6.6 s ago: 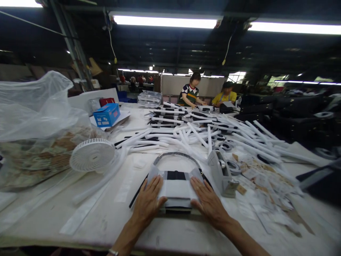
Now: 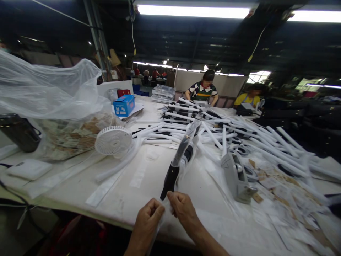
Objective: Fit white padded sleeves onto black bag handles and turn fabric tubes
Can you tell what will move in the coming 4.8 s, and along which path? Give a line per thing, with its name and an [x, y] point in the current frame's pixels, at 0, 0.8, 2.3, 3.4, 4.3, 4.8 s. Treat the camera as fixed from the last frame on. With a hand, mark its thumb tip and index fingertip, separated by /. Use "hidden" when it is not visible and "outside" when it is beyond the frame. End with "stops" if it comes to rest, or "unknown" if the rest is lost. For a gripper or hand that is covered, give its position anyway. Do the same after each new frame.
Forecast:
black handbag with white protective wrapping: [181, 160] [179, 162] [180, 162] [183, 153] stops
translucent white strap sleeve: [162, 215] [141, 218] [136, 233] [163, 190] [165, 183] [166, 189]
left hand: [163, 204]/[159, 215] [143, 205]/[142, 217] [138, 220]/[140, 220] [167, 169]/[165, 176] [165, 187]/[168, 182] [164, 211]/[172, 199]
right hand: [168, 192]/[172, 208] [160, 187]/[157, 193] [165, 186]/[166, 190] [177, 184]/[170, 186] [169, 176]/[168, 185] [169, 175]/[167, 185]

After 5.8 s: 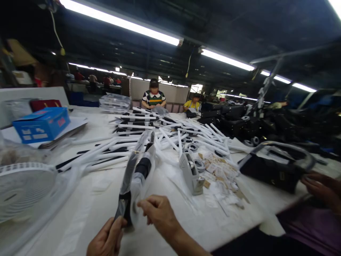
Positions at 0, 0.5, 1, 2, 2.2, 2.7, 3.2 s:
translucent white strap sleeve: [119, 216] [118, 216] [117, 215] [115, 225] [115, 226] [115, 239] [116, 229]
small piece of clear tape: hidden hidden [202, 184] [119, 215] [120, 221] [120, 224] [119, 218]
right hand: [140, 201]/[138, 211] [198, 172]/[201, 179] [204, 180]/[207, 186] [120, 213]/[128, 219] [122, 219]/[124, 223] [123, 219]/[124, 227] [121, 203]/[107, 226]

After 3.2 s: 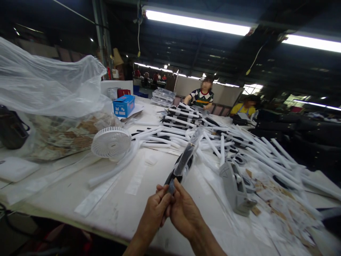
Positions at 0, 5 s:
black handbag with white protective wrapping: [184, 162] [178, 175]
translucent white strap sleeve: [169, 196] [144, 181]
left hand: [172, 192]/[173, 202] [160, 187]/[157, 185]
right hand: [176, 178]/[164, 189] [211, 175]/[209, 167]

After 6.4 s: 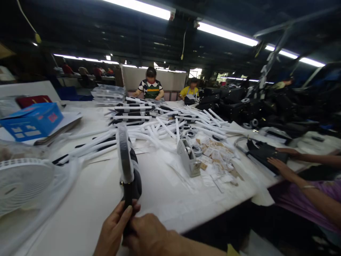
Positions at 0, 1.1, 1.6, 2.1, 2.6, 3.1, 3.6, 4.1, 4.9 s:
black handbag with white protective wrapping: [129, 171] hidden hidden [129, 171] [129, 171] [129, 171] [127, 169] [119, 174] [120, 171]
translucent white strap sleeve: hidden [209, 184] [210, 181] [182, 232] [136, 254] [130, 254] outside outside outside
right hand: [125, 248]/[127, 235] [213, 181]/[212, 180] [214, 177]/[214, 183] [182, 224]/[186, 229] [140, 233]/[139, 224] [131, 219]/[138, 228] [122, 226]/[127, 228] [110, 239]/[115, 234] [110, 243]/[115, 238]

